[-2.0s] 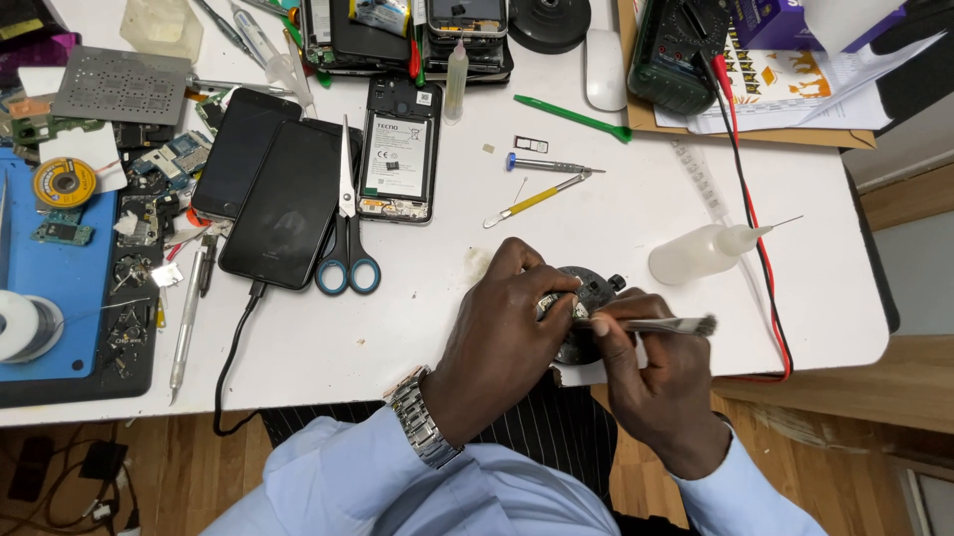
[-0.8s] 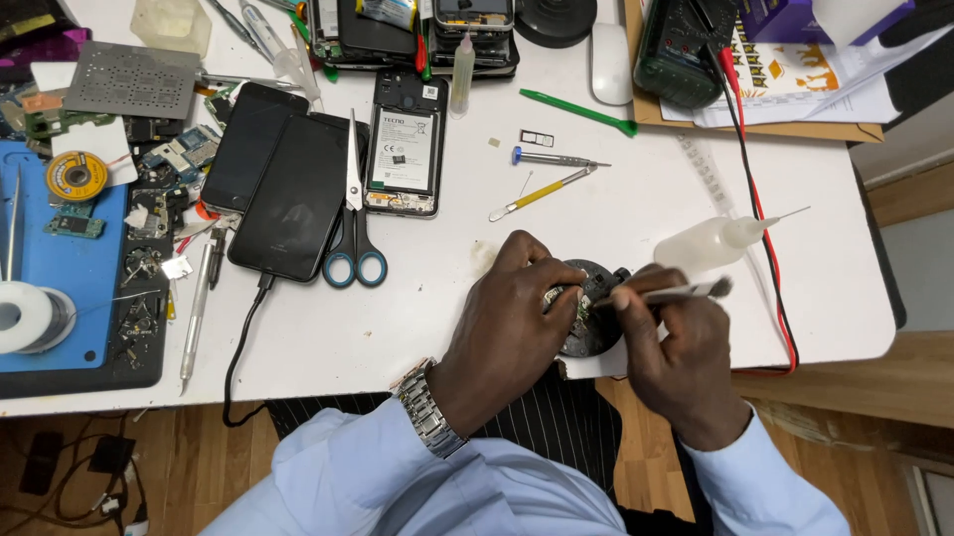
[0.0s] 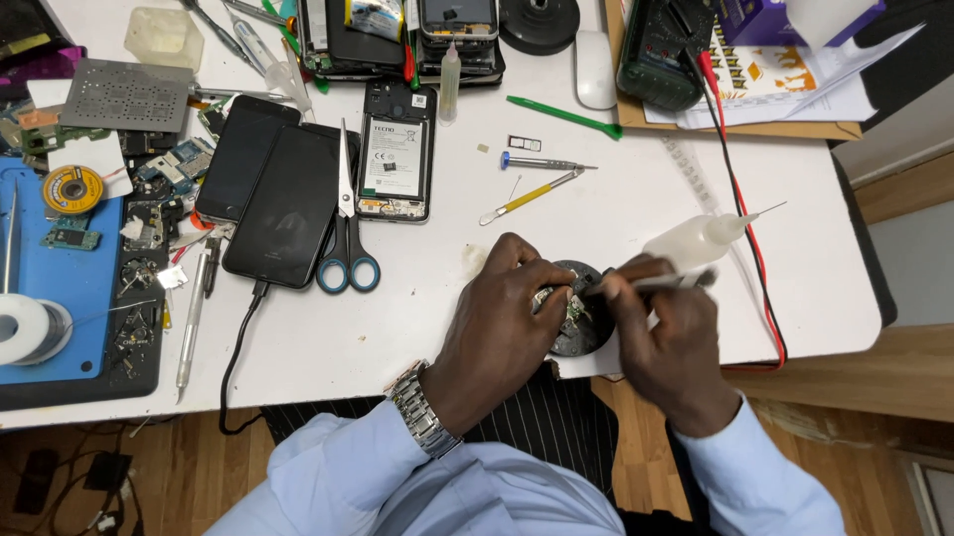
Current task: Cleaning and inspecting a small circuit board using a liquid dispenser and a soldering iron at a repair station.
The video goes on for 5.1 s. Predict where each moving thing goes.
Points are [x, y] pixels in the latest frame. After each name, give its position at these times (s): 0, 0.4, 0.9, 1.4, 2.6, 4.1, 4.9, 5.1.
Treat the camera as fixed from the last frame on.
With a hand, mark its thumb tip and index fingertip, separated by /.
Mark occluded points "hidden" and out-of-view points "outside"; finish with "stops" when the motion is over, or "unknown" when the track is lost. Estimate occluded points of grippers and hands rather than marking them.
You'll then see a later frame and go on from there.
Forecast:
metal double-ended cleaning brush: [653, 283] [655, 282] [715, 289] [795, 233] [645, 285] [691, 287] [756, 275] [772, 236]
translucent needle-tip dispenser bottle: [693, 243] [693, 243] [693, 243] [702, 247] [438, 298] [510, 306] [681, 261] [712, 236]
left hand: [564, 285]/[568, 275] [564, 288]/[568, 278] [565, 289]/[568, 279] [559, 279]/[569, 251] [484, 345]/[462, 283] [530, 331]/[529, 286] [648, 353]/[655, 240] [585, 338]/[594, 293]
right hand: [615, 278]/[613, 287] [618, 274]/[611, 285] [671, 272]/[666, 278] [745, 211]/[788, 207] [650, 273]/[624, 285] [660, 278]/[647, 296] [659, 291]/[741, 240] [695, 244]/[765, 216]

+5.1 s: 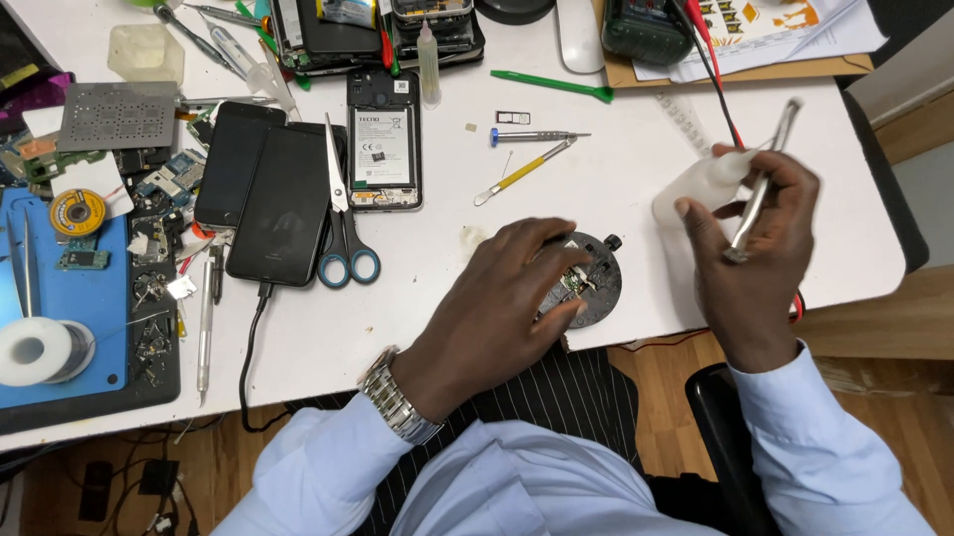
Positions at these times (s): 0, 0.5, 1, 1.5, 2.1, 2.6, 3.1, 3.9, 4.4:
metal double-ended cleaning brush: [762, 182] [736, 260] [657, 262] [653, 259] [652, 272] [654, 248] [643, 262] [644, 258] [651, 246]
left hand: [579, 306]/[584, 260] [572, 331]/[567, 261] [571, 330]/[566, 255] [572, 331]/[567, 257] stops
right hand: [684, 200]/[752, 161] [691, 253]/[681, 250] [608, 256]/[614, 255] [610, 255]/[613, 255] [604, 265]/[610, 266] [608, 244]/[611, 251] [595, 260]/[601, 259] [597, 259]/[596, 271] [608, 243]/[616, 246]

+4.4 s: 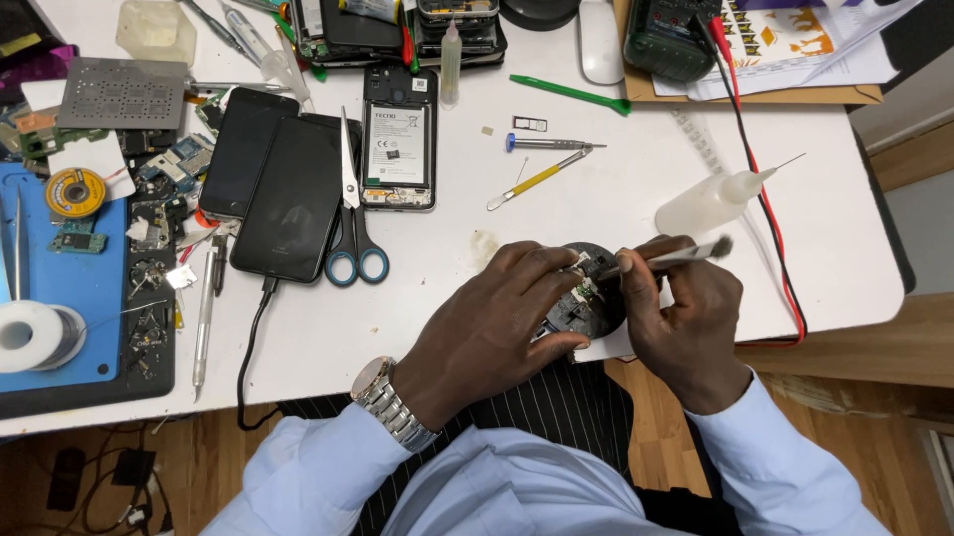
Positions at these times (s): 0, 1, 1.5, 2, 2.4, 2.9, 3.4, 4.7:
metal double-ended cleaning brush: [663, 261] [667, 251] [684, 231] [617, 217] [614, 207] stops
small green circuit board: [584, 289] [584, 289] [584, 289] [584, 289] [568, 290] outside [541, 292] [612, 283]
left hand: [588, 342]/[585, 274] [588, 344]/[583, 279] [604, 348]/[595, 271] [582, 288]/[564, 278] [572, 282]/[565, 273] outside [540, 299]/[535, 293] outside
right hand: [629, 257]/[636, 260] [637, 249]/[645, 255] [658, 233]/[669, 248] [626, 239]/[637, 217] [615, 250]/[606, 246] [779, 446]/[779, 405] outside outside/[939, 119]

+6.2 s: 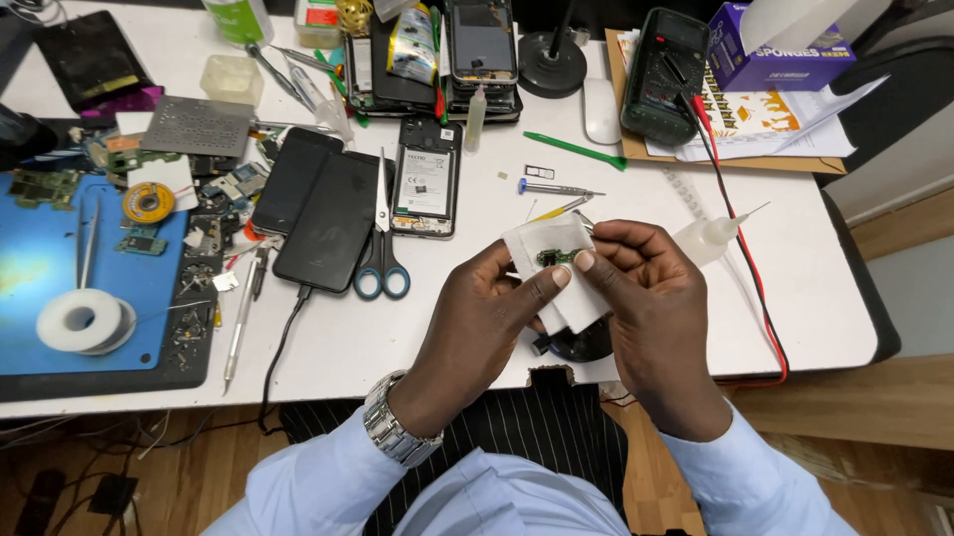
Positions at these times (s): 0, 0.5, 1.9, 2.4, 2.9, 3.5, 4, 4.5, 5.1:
translucent needle-tip dispenser bottle: [704, 241] [704, 241] [625, 331] [625, 337] [635, 341] [656, 315] [657, 312] [707, 221] [658, 226]
small green circuit board: [559, 258] [532, 250] [524, 240] [522, 244] [526, 254] [521, 256] [523, 256] hidden hidden
piece of white tissue: [558, 274] [536, 267] [523, 249] [521, 252] [525, 260] [519, 252] [522, 256] [505, 236] [569, 264]
left hand: [568, 270]/[569, 240] [529, 258]/[549, 233] [540, 269]/[546, 217] [524, 267]/[539, 231] [527, 278]/[550, 241] [523, 275]/[545, 243] [527, 271]/[545, 241] [523, 251]/[534, 245] [542, 276]/[557, 272]
right hand: [582, 256]/[598, 230] [694, 243]/[815, 201] [614, 324]/[594, 296] [614, 327]/[593, 301] [624, 327]/[607, 312] [630, 325]/[649, 290] [632, 316]/[647, 292] [686, 244]/[716, 205] [667, 253]/[680, 231]

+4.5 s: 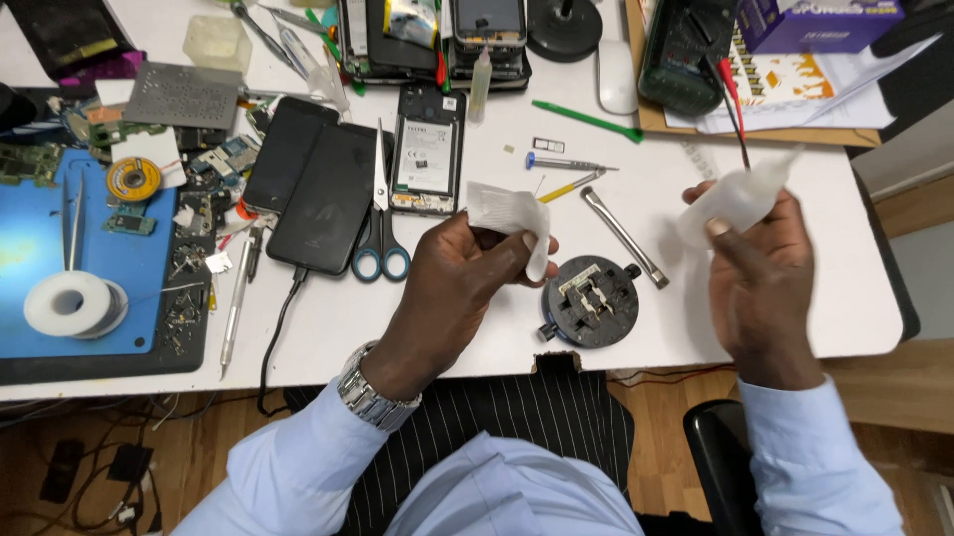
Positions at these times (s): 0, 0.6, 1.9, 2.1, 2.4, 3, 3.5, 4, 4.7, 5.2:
translucent needle-tip dispenser bottle: [733, 204] [683, 214] [683, 214] [683, 214] [683, 214] [683, 214] [683, 214] hidden hidden hidden
small green circuit board: hidden hidden hidden hidden [549, 234] [524, 212] [525, 217] [630, 237] outside outside
piece of white tissue: [510, 220] [580, 253] [548, 259] [553, 251] [542, 244] [515, 215] [504, 198] [538, 280] hidden hidden
left hand: [530, 237]/[542, 229] [550, 267]/[566, 261] [532, 265]/[559, 265] [527, 254]/[554, 244] [524, 260]/[549, 241] [501, 226]/[529, 233] [494, 205]/[515, 221] [521, 282]/[508, 219] outside outside
right hand: [708, 228]/[742, 185] [688, 242]/[704, 217] [564, 263]/[569, 261] [574, 255]/[594, 239] [563, 247]/[571, 227] [548, 224]/[547, 222] [557, 225]/[542, 180] [650, 288]/[656, 210] [766, 141]/[751, 48] [731, 95]/outside

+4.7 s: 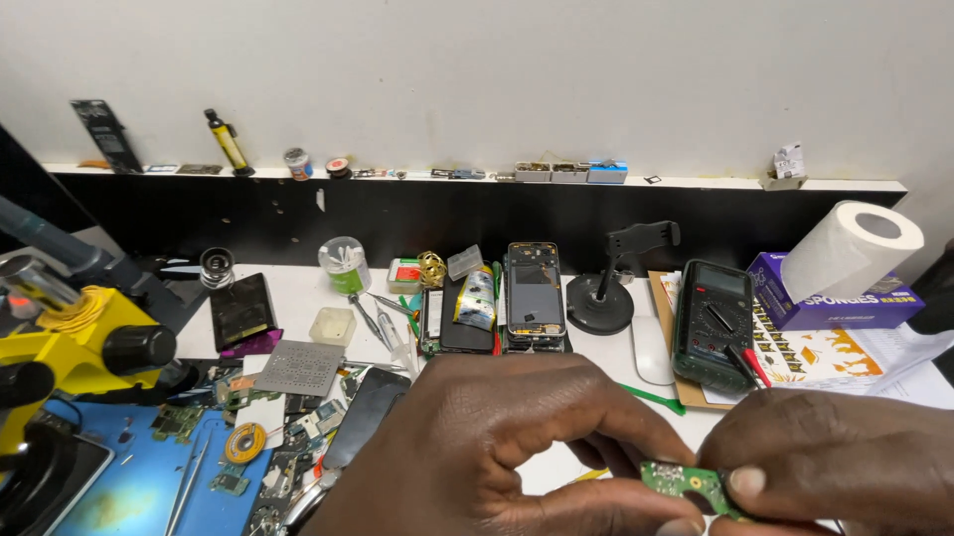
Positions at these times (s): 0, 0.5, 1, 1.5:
small green circuit board: [690, 485] [678, 454] [676, 455] [664, 432]
left hand: [677, 510]/[678, 450] [668, 465]/[663, 427] [667, 474]/[660, 430] [661, 453]/[654, 415]
right hand: outside/[732, 485] [727, 516]/[721, 454] [713, 505]/[723, 451] [691, 482]/[712, 422]

